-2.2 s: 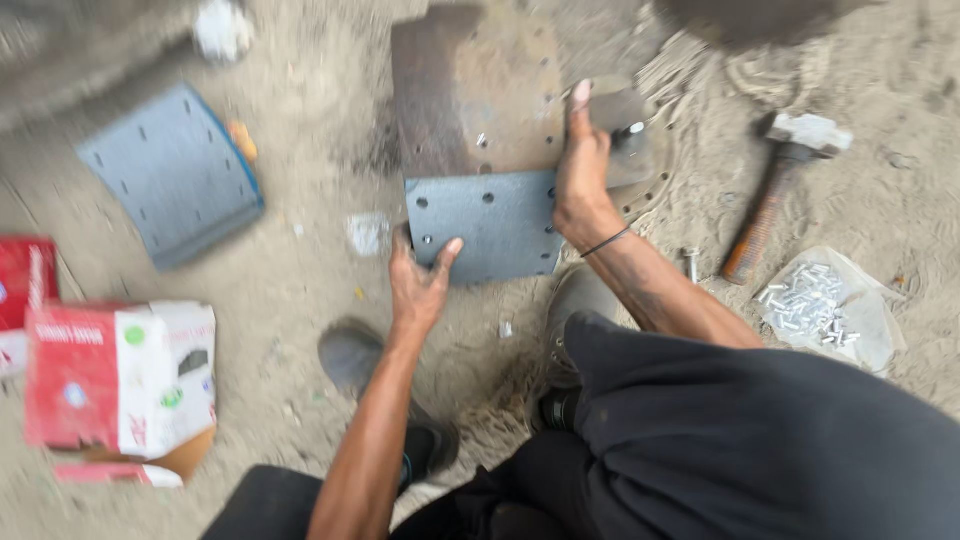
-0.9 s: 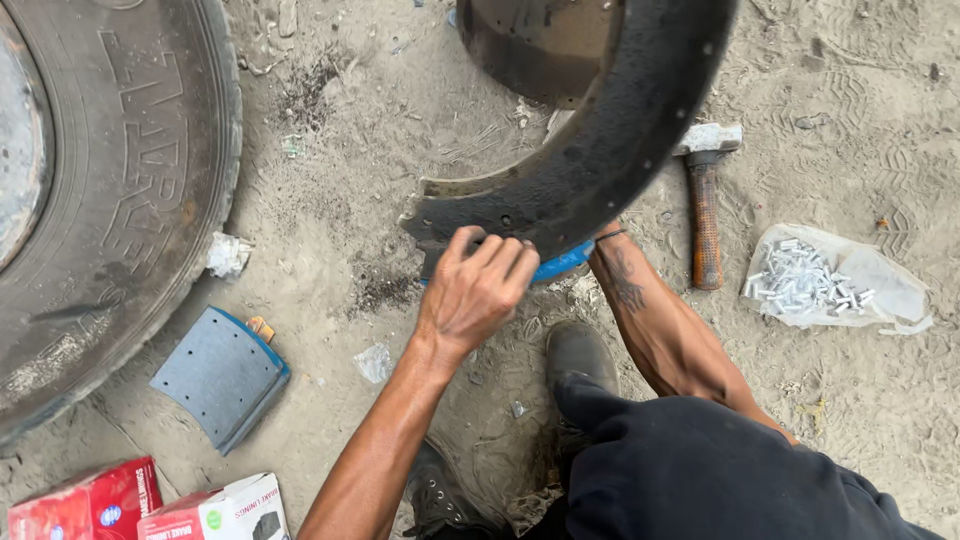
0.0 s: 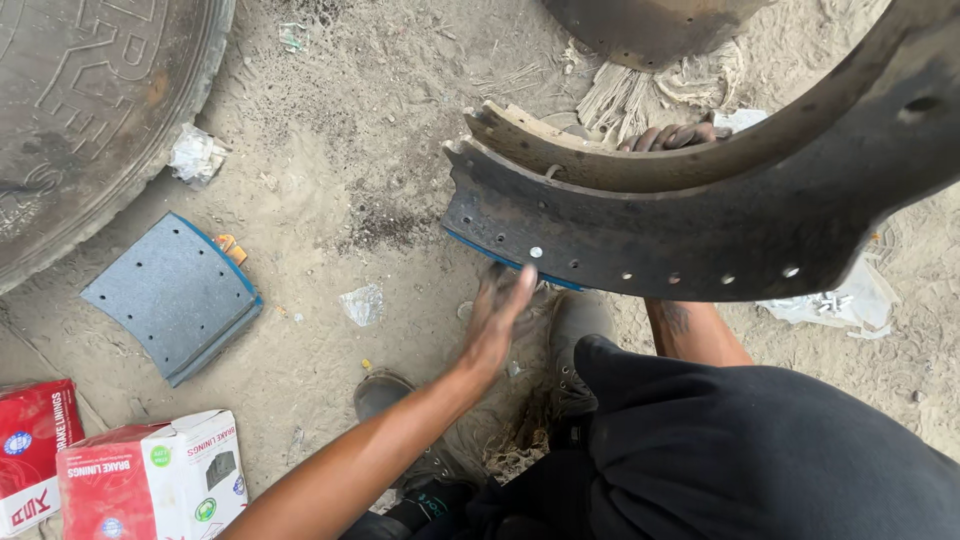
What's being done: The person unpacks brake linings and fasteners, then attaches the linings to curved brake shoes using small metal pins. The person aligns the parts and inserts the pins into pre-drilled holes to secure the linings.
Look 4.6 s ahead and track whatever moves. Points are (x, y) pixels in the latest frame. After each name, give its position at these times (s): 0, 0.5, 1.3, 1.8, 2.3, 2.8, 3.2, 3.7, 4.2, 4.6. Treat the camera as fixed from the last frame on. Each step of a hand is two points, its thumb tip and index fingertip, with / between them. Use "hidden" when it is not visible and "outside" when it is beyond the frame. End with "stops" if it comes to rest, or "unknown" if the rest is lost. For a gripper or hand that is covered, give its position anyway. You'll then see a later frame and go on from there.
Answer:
curved metal brake shoe: (720, 210) (571, 261) (551, 246) (530, 245) (494, 190) (497, 194) (497, 196) (491, 194) (505, 194) (522, 230)
blue-grey brake lining: (510, 262) hidden hidden hidden (588, 167) (591, 169) (594, 168) (586, 165) hidden hidden
handful of small metal pins: hidden hidden hidden hidden hidden (823, 282) (847, 285) (923, 306) (871, 295) (714, 173)
left hand: (526, 280)/(490, 266) (519, 190)/(524, 214) (559, 152)/(500, 159) (534, 156)/(454, 143) (500, 120)/(474, 143) (504, 127)/(477, 163) (507, 127)/(476, 156) (490, 134)/(449, 153) (525, 129)/(482, 141) (555, 135)/(505, 126)
right hand: (682, 151)/(674, 142) (620, 256)/(634, 222) (635, 313)/(616, 250) (607, 323)/(615, 255) (790, 290)/(808, 281) (800, 285)/(825, 265) (830, 282)/(839, 275) (943, 304)/(950, 291) (901, 283)/(892, 274) (731, 177)/(723, 169)

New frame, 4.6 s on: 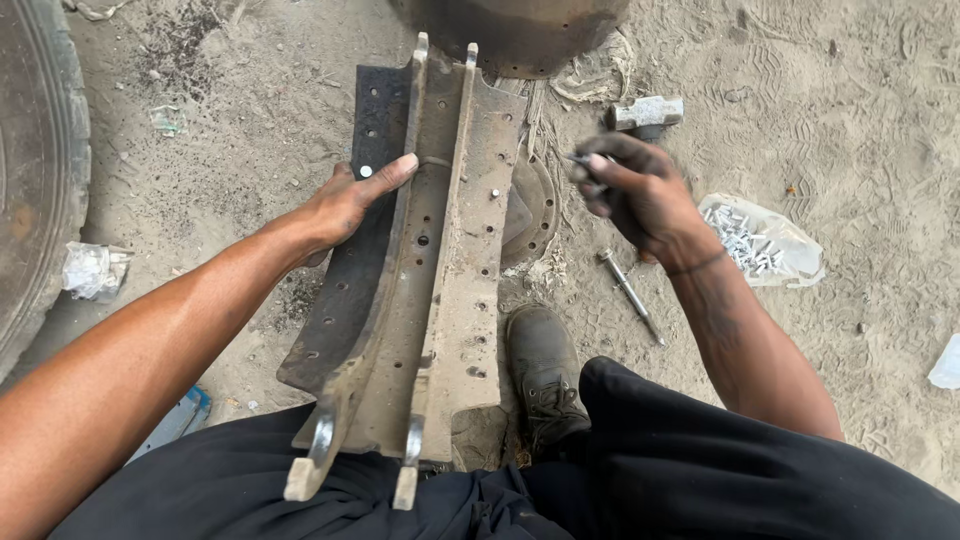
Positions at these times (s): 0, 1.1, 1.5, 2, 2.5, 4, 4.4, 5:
curved metal brake shoe: (415, 270) (426, 277) (423, 288) (424, 273) stops
handful of small metal pins: (582, 162) (539, 156) (543, 149) (548, 141) (552, 135) hidden (546, 165) hidden
left hand: (408, 168)/(369, 166) (407, 179)/(345, 173) (407, 185)/(348, 178) (417, 197)/(345, 181) (412, 203)/(336, 181) (416, 208)/(335, 167) (409, 199)/(336, 166) (417, 200)/(340, 165)
right hand: (598, 162)/(589, 156) (517, 119)/(527, 127) (501, 121)/(508, 139) (491, 116)/(509, 145) (573, 78)/(550, 113) (497, 114)/(499, 139) (551, 145)/(542, 139) (496, 156)/(494, 150)

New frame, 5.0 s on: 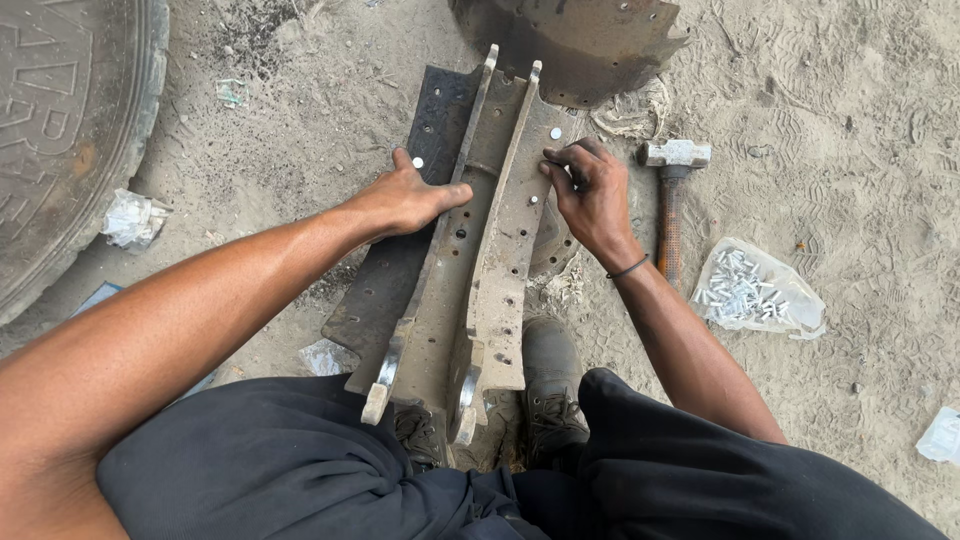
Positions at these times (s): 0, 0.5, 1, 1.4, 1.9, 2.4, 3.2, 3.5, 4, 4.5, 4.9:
curved metal brake shoe: (454, 258) (455, 259) (458, 258) (457, 257) (456, 257) (457, 257) (459, 256) (459, 254) (468, 251) stops
handful of small metal pins: hidden hidden hidden (566, 193) (578, 213) (548, 225) (525, 226) (559, 251) (573, 139) (495, 96) (448, 70)
right hand: (547, 164)/(546, 159) (546, 180)/(557, 147) (542, 155)/(550, 186) (559, 157)/(549, 172) (586, 180)/(581, 186) (550, 206)/(537, 215) (523, 236)/(541, 237) (557, 235)/(551, 225) (595, 142)/(575, 147) (421, 100)/(424, 99) (435, 66)/(438, 53)

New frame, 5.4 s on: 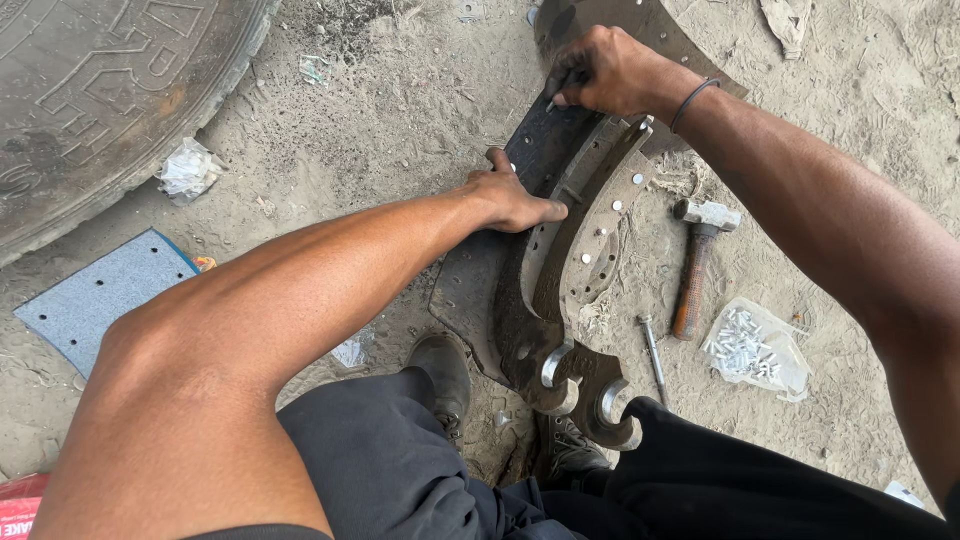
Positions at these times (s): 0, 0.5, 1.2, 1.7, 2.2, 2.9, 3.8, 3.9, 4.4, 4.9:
curved metal brake shoe: (537, 262) (536, 263) (539, 260) (538, 262) (547, 279) stops
handful of small metal pins: (552, 105) hidden hidden hidden hidden hidden (552, 148) (550, 147) (539, 141) hidden
left hand: (559, 211)/(491, 148) (560, 211)/(492, 149) (566, 215)/(490, 147) (468, 169)/(485, 186) (483, 206)/(503, 226) (492, 208)/(496, 224) (485, 204)/(481, 218) (484, 203)/(485, 218) (484, 205)/(490, 226) (485, 205)/(493, 226)
right hand: (560, 100)/(559, 94) (555, 107)/(556, 92) (553, 113)/(571, 101) (556, 117)/(578, 108) (564, 115)/(578, 106) (554, 115)/(579, 101) (536, 137)/(549, 133) (537, 138)/(551, 136) (551, 136)/(542, 136) (539, 136)/(545, 88)

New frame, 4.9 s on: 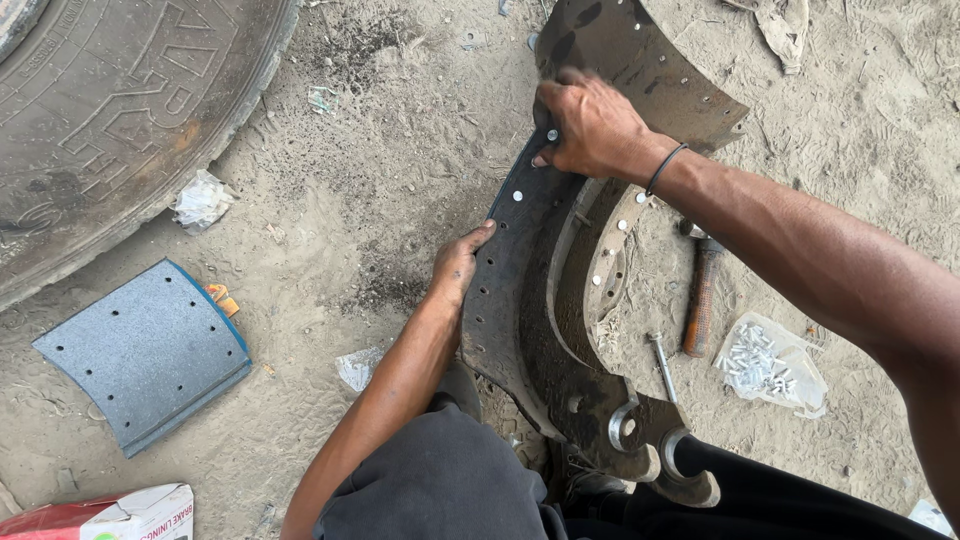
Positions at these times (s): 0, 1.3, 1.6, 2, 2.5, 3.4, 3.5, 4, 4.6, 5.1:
curved metal brake shoe: (552, 294) (548, 293) (552, 297) (549, 298) (489, 277) (477, 277) (480, 277) (484, 276) (507, 302) (531, 316)
left hand: (487, 224)/(495, 243) (484, 226)/(493, 245) (487, 225)/(494, 243) (488, 230)/(492, 244) (429, 223)/(433, 219) (425, 227)/(429, 229) (428, 225)/(434, 229) (433, 219)/(435, 219) (447, 233)/(453, 227) (456, 238)/(465, 236)
right hand: (539, 155)/(544, 109) (536, 173)/(539, 120) (533, 174)/(548, 126) (530, 162)/(537, 112) (853, 272)/(866, 258) (746, 356)/(763, 332) (747, 363)/(761, 335) (780, 351)/(780, 346) (797, 371)/(794, 357) (785, 373)/(784, 371)

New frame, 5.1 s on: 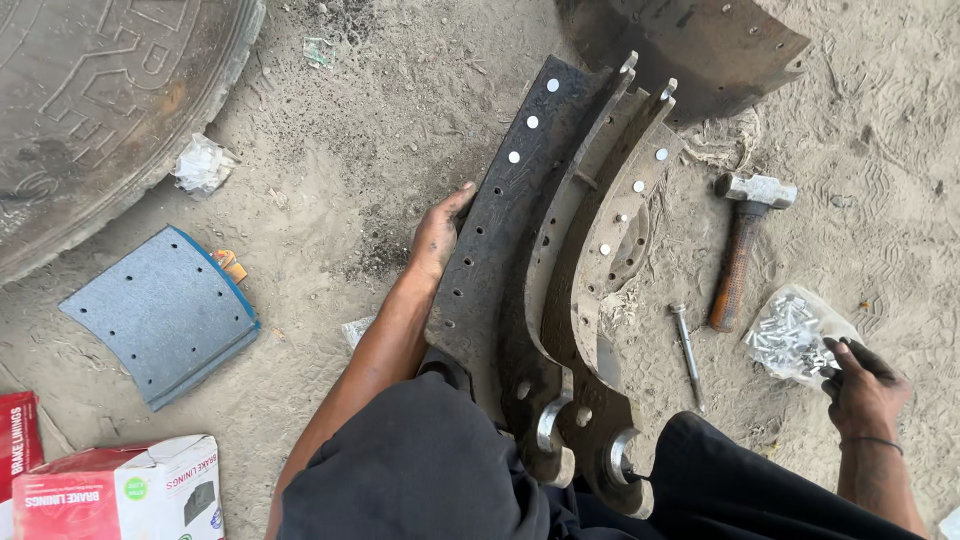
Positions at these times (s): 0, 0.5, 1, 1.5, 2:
curved metal brake shoe: (543, 270) (551, 271) (557, 279) (556, 289) (546, 288)
small metal pin: hidden hidden (503, 178) (504, 191) (505, 199)
right hand: (837, 342)/(838, 339) (906, 216)/(905, 215) (522, 182)/(517, 174) (510, 185)/(500, 184) (553, 174)/(568, 147)

